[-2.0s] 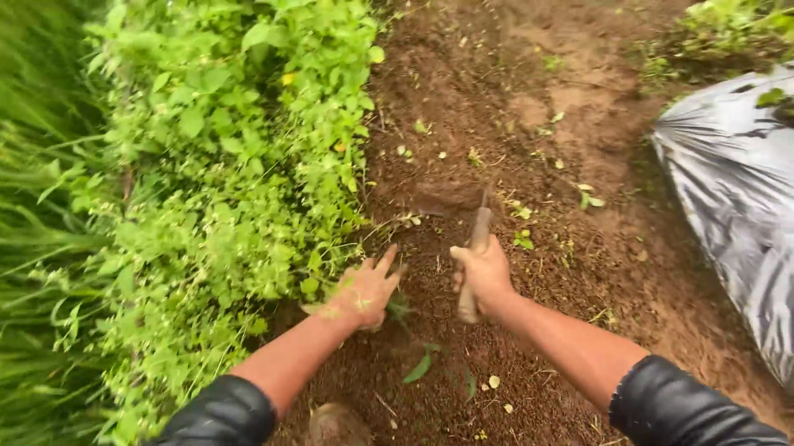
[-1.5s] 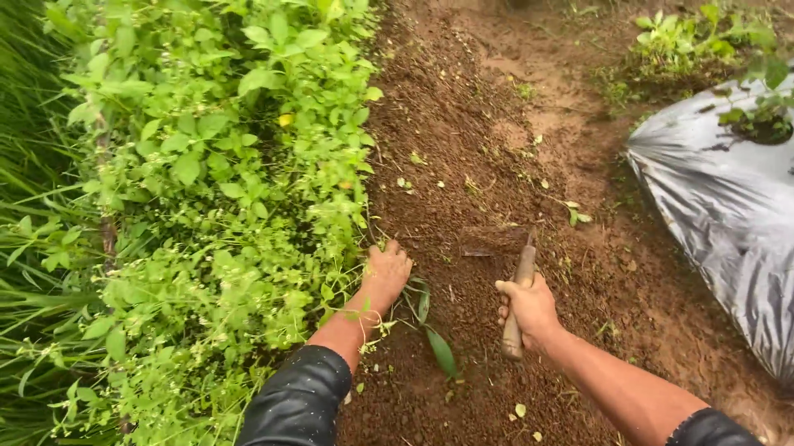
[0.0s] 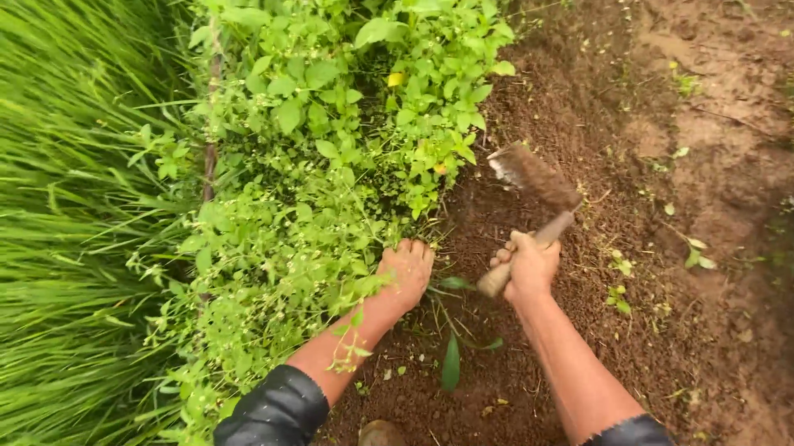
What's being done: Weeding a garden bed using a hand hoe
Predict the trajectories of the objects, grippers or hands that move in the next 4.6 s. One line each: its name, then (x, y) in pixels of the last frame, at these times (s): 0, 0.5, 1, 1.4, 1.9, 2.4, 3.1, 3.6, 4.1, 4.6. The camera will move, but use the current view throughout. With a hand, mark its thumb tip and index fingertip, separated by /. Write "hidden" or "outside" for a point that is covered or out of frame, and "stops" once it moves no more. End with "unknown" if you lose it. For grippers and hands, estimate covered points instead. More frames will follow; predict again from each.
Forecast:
hand hoe with wooden handle: (556, 222) (486, 279) (484, 321) (501, 298) (525, 303) (522, 301) (455, 264) (510, 252) (437, 260) (457, 262)
bunch of green weeds: (422, 287) (417, 304) (388, 350) (389, 323) (370, 369) (393, 353) (405, 319) (392, 293) (379, 288) (374, 334)
left hand: (420, 270)/(420, 254) (412, 291)/(413, 281) (372, 353)/(392, 342) (378, 321)/(391, 299) (356, 366)/(355, 361) (370, 351)/(402, 313) (385, 284)/(436, 260) (384, 266)/(376, 255) (381, 274)/(374, 274) (361, 341)/(365, 330)
right hand: (511, 236)/(529, 233) (473, 324)/(480, 302) (484, 370)/(490, 344) (483, 337)/(494, 317) (501, 345)/(515, 319) (492, 333)/(503, 321) (429, 309)/(440, 297) (457, 281)/(469, 275) (417, 310)/(428, 296) (434, 311)/(444, 294)

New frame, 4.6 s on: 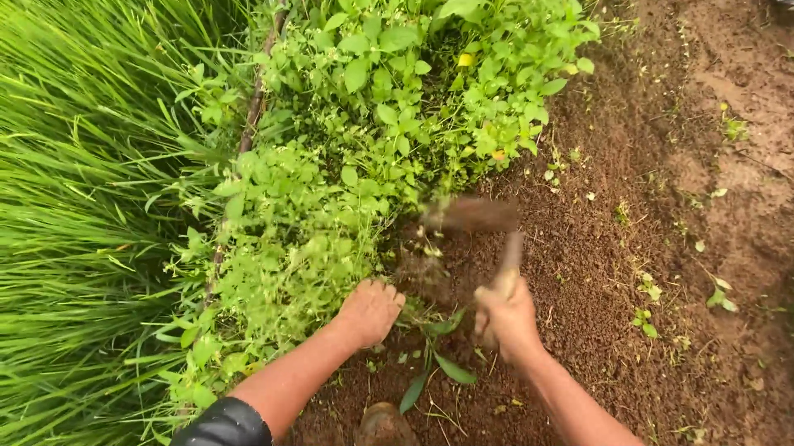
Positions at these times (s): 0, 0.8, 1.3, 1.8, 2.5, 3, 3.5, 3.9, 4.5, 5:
hand hoe with wooden handle: (510, 247) (529, 247) (496, 231) (453, 238) (411, 273) (455, 309) (572, 232) (569, 250) (564, 256) (562, 254)
bunch of green weeds: (399, 311) (394, 317) (372, 286) (374, 282) (371, 298) (386, 344) (403, 255) (409, 278) (409, 301) (409, 296)
left hand: (389, 314)/(393, 305) (372, 322)/(390, 302) (365, 256)/(361, 246) (366, 264)/(363, 273) (378, 304)/(373, 307) (396, 350)/(397, 352) (411, 242)/(420, 252) (417, 270)/(420, 288) (423, 322)/(434, 327) (440, 275)/(432, 258)
right hand: (479, 291)/(489, 278) (488, 289)/(491, 286) (448, 268)/(463, 263) (435, 284)/(444, 274) (427, 328)/(412, 255) (472, 371)/(474, 348) (530, 288)/(546, 277) (533, 304)/(545, 291) (529, 309)/(540, 300) (527, 305)/(540, 290)

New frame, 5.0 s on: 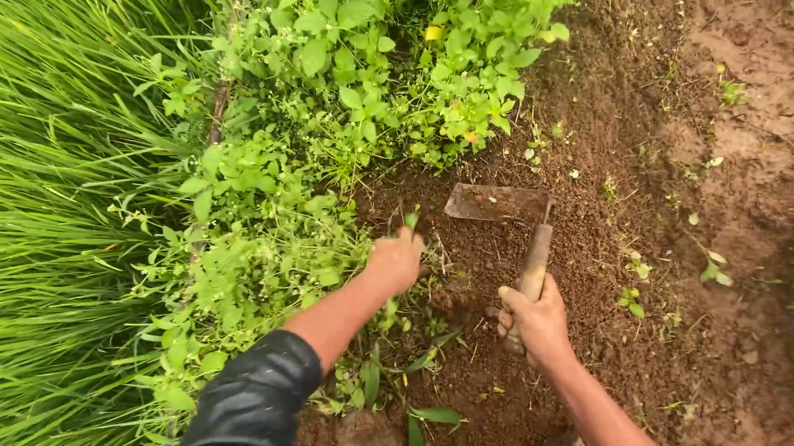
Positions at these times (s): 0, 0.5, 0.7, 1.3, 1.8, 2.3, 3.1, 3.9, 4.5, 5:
hand hoe with wooden handle: (538, 235) (493, 217) (485, 218) (461, 294) (537, 286) (502, 302) (531, 297) (425, 384) (469, 312) (451, 330)
bunch of green weeds: (387, 285) (382, 330) (371, 327) (369, 333) (381, 374) (330, 393) (341, 418) (326, 430) (306, 433) (312, 432)
left hand: (416, 262)/(409, 245) (401, 367)/(412, 338) (389, 348)/(398, 330) (387, 358)/(403, 331) (398, 376)/(400, 373) (333, 421)/(347, 391) (341, 443)/(366, 392) (314, 437)/(325, 395) (291, 440)/(309, 395) (294, 445)/(323, 399)
right hand: (502, 290)/(517, 274) (480, 265)/(485, 257) (455, 253)/(464, 250) (441, 340)/(454, 317) (498, 314)/(505, 308) (462, 332)/(464, 323) (488, 335)/(503, 313) (423, 444)/(432, 408) (449, 355)/(457, 343) (443, 376)/(451, 356)

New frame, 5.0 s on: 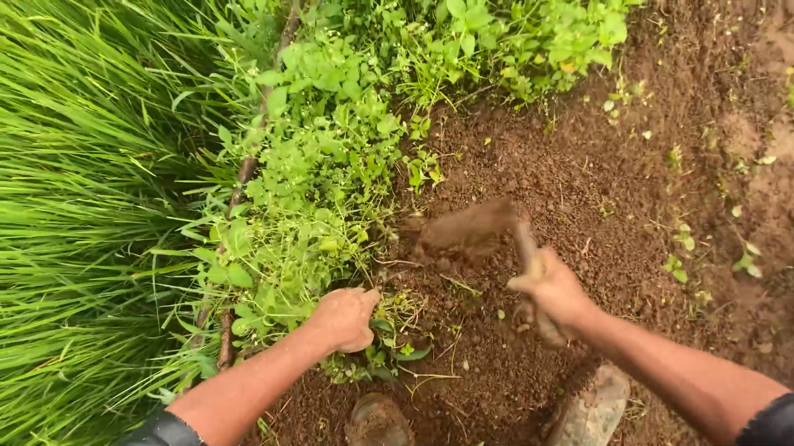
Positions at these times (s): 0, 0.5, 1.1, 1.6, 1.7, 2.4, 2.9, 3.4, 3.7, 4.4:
hand hoe with wooden handle: (522, 242) (558, 241) (608, 250) (568, 210) (560, 204) (496, 261) (444, 252) (462, 227) (447, 237) (429, 198)
bunch of green weeds: (366, 322) (415, 334) (462, 297) (303, 288) (311, 298) (342, 306) (336, 284) (339, 285) (330, 286) (330, 284)
left hand: (351, 328)/(376, 297) (402, 347)/(430, 328) (453, 329)/(493, 289) (306, 308)/(330, 287) (328, 325)/(356, 308) (355, 317)/(363, 302) (338, 305)/(356, 268) (340, 312)/(357, 268) (332, 311)/(351, 274) (335, 308)/(351, 269)
right hand: (509, 282)/(515, 269) (539, 285)/(550, 262) (584, 284)/(594, 269) (546, 257)/(560, 239) (536, 251)/(549, 232) (496, 313)/(503, 290) (428, 298)/(442, 269) (444, 268)/(446, 256) (438, 279)/(443, 273) (405, 237)/(411, 233)

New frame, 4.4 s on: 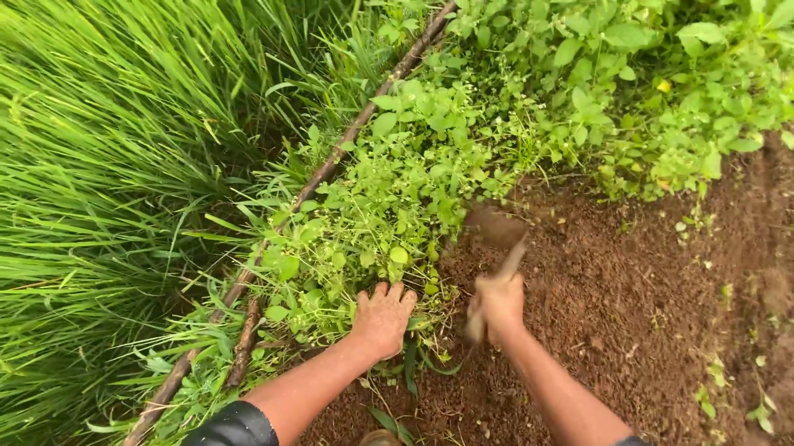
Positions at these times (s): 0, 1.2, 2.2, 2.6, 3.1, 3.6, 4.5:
hand hoe with wooden handle: (510, 258) (466, 311) (480, 300) (453, 301) (469, 327) (563, 357) (575, 355)
bunch of green weeds: (387, 307) (394, 293) (334, 385) (329, 396) (347, 414) (375, 416) (432, 346)
left hand: (386, 332)/(410, 299) (403, 324)/(432, 278) (338, 414)/(350, 388) (335, 418)/(351, 371) outside/(385, 394) (374, 443)/(413, 408) (429, 340)/(451, 335)
right hand: (474, 286)/(480, 284) (448, 355)/(457, 341) (463, 338)/(474, 296) (435, 336)/(436, 319) (464, 371)/(471, 350) (567, 407)/(571, 390) (561, 388)/(563, 377)

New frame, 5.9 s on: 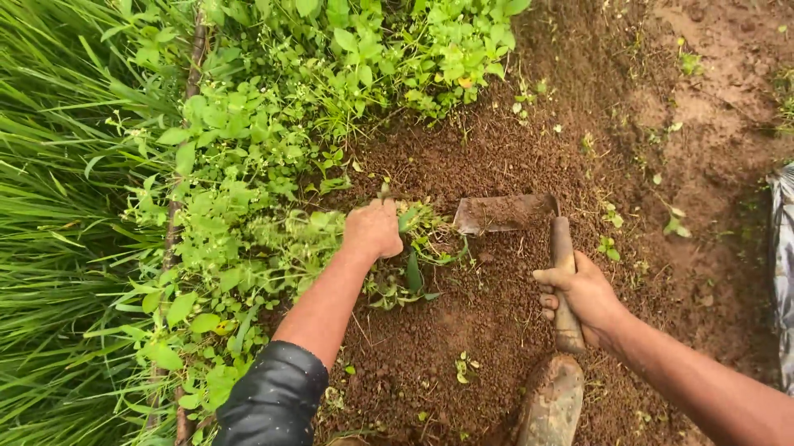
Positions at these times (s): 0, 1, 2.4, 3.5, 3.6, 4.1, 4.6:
hand hoe with wooden handle: (557, 234) (509, 266) (547, 227) (576, 234) (572, 236) (564, 232) (537, 234)
bunch of green weeds: (366, 244) (350, 375) (371, 276) (409, 248) (417, 266) (410, 337) (348, 297)
left hand: (383, 239)/(389, 208) (356, 432)/(424, 408) (377, 298)/(349, 258) (416, 274)/(405, 229) (423, 298)/(416, 255) (409, 353)/(415, 313) (324, 327)/(339, 257)
right hand: (535, 274)/(548, 260) (501, 308)/(507, 286) (523, 270)/(536, 253) (547, 269)/(564, 259) (546, 272)/(559, 259) (538, 270)/(556, 255) (515, 274)/(528, 256)

